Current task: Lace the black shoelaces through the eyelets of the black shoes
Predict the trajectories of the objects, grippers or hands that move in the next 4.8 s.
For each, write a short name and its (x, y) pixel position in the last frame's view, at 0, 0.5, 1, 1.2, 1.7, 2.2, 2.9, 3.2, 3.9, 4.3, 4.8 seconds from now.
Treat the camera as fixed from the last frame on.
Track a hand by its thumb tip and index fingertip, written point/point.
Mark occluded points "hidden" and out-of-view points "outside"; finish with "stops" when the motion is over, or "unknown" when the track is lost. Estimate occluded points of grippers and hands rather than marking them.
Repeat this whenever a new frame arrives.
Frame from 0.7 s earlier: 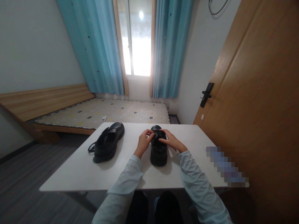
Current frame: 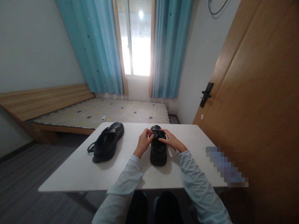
black shoelace: (155, 135) (154, 134) (153, 133) (153, 133) (153, 133) (152, 133) (151, 131) (154, 133) (163, 135) stops
left hand: (153, 135)/(152, 134) (151, 134)/(151, 133) (147, 134)/(149, 133) (148, 132)/(150, 131) (149, 131)/(150, 130) (148, 130)/(150, 129) (146, 131)/(149, 130) (145, 130)/(149, 132) (157, 138)/(158, 130) stops

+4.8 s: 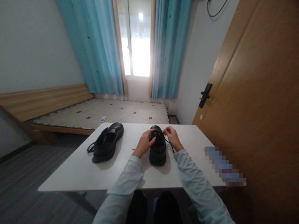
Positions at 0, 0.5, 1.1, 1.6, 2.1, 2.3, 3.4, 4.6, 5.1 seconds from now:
black shoelace: (163, 134) (163, 134) (164, 133) (164, 132) (165, 133) (166, 133) (169, 130) (156, 132) (153, 133)
left hand: (155, 138)/(156, 131) (155, 138)/(156, 131) (154, 138)/(155, 131) (154, 138)/(155, 131) (154, 137)/(155, 131) (154, 137)/(154, 131) (154, 137)/(154, 129) (151, 134)/(152, 133) (152, 132)/(151, 133)
right hand: (163, 129)/(165, 131) (162, 132)/(163, 132) (163, 131)/(166, 129) (165, 130)/(165, 129) (165, 132)/(166, 134) (168, 132)/(169, 133) (179, 124)/(179, 125) (161, 134)/(160, 130) (157, 137)/(159, 130)

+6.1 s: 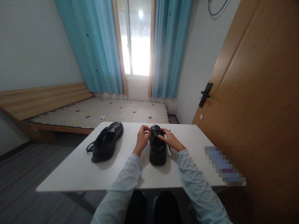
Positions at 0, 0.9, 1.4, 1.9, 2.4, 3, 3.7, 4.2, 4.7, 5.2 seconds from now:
black shoelace: (152, 131) (149, 131) (149, 129) (149, 131) (149, 132) (150, 130) (164, 132) (169, 135) (173, 134) (172, 132)
left hand: (150, 132)/(149, 130) (145, 132)/(146, 131) (143, 126)/(142, 128) (146, 128)/(145, 129) (147, 132)/(147, 132) (145, 127)/(146, 128) (153, 134)/(152, 128) (150, 134)/(153, 128) (150, 134)/(153, 130) (150, 133)/(152, 131)
right hand: (158, 136)/(159, 129) (158, 136)/(159, 129) (158, 136)/(159, 129) (158, 136)/(159, 129) (158, 136)/(159, 129) (159, 136)/(159, 126) (164, 132)/(164, 132) (179, 123)/(175, 131) (192, 120)/(187, 125) (176, 123)/(177, 119)

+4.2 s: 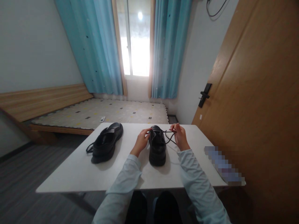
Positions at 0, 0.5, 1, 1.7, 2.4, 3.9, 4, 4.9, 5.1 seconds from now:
black shoelace: (169, 135) (172, 134) (171, 132) (158, 132) (148, 128) (139, 128) (138, 128) (136, 135) (134, 135)
left hand: (149, 135)/(152, 129) (150, 134)/(152, 130) (150, 134)/(151, 132) (149, 133)/(151, 133) (142, 127)/(141, 128) (128, 127)/(128, 125) (126, 127)/(126, 125) (119, 129)/(123, 125) (116, 132)/(121, 128)
right hand: (178, 123)/(174, 131) (191, 120)/(186, 126) (175, 124)/(176, 119) (158, 136)/(158, 131) stops

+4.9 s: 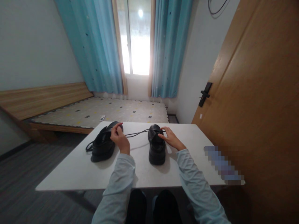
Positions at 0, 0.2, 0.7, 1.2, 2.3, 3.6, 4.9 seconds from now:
black shoelace: (135, 134) (133, 134) (144, 132) (145, 133) (127, 132) (134, 139) (127, 140)
left hand: (118, 127)/(122, 124) (115, 131)/(120, 127) (143, 130)/(142, 125) (146, 133)/(145, 133) (122, 126)/(121, 124) (131, 134)/(130, 134) (157, 143)/(158, 143)

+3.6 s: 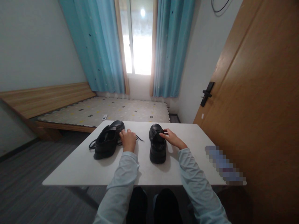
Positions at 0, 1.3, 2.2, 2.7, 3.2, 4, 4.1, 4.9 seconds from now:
black shoelace: (135, 138) (129, 139) stops
left hand: (133, 133)/(131, 133) (158, 142)/(160, 142) (161, 140)/(161, 141) (162, 141)/(161, 141) (162, 143)/(162, 142) (155, 141)/(159, 143) (157, 140)/(159, 143) (155, 140)/(160, 139)

